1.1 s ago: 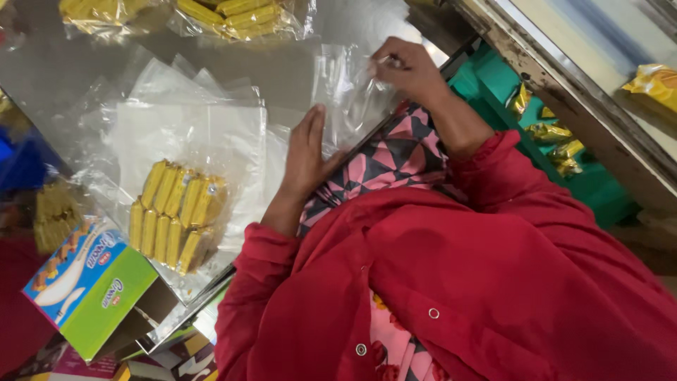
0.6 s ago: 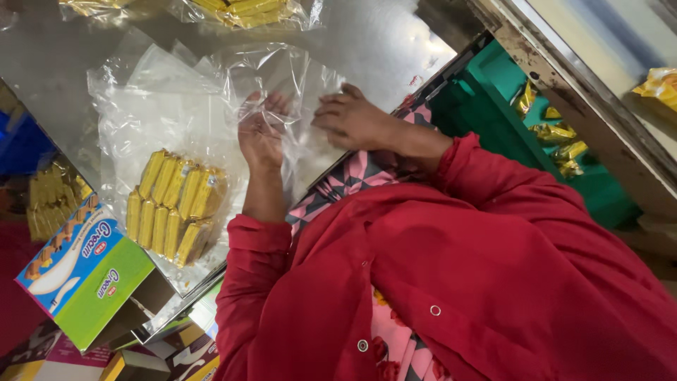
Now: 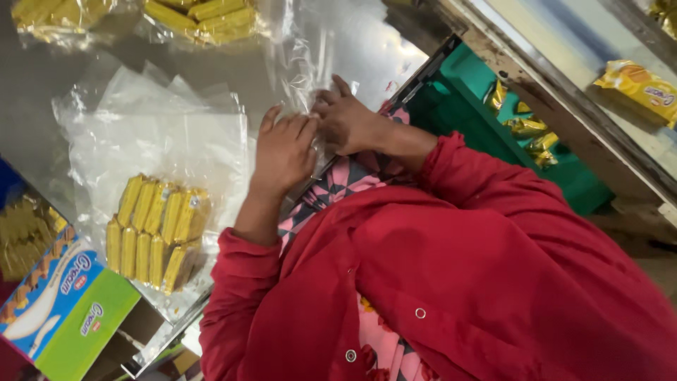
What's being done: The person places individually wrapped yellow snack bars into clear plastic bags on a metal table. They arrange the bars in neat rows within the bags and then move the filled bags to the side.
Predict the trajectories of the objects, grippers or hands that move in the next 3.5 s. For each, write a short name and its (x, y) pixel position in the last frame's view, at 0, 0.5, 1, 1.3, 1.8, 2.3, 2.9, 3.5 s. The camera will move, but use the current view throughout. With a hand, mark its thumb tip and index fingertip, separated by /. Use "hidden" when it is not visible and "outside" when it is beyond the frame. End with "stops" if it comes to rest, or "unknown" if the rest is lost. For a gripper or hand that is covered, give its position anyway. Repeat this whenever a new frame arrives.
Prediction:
empty clear plastic bag: (303, 79) (287, 86) (284, 77) (281, 99) (279, 107) (269, 111) (259, 103) (274, 97)
left hand: (302, 140)/(303, 118) (272, 127)/(259, 110) (301, 139)/(292, 136) (290, 135)/(272, 140) (286, 147)/(277, 148) (296, 148)/(279, 156) (289, 145)/(278, 147) (288, 146)/(280, 145)
right hand: (330, 147)/(312, 125) (318, 132)/(301, 114) (310, 121)/(295, 96) (324, 185)/(315, 177) (342, 184)/(338, 173) (338, 192)/(342, 187) (355, 179)/(352, 176) (342, 168)/(350, 158)

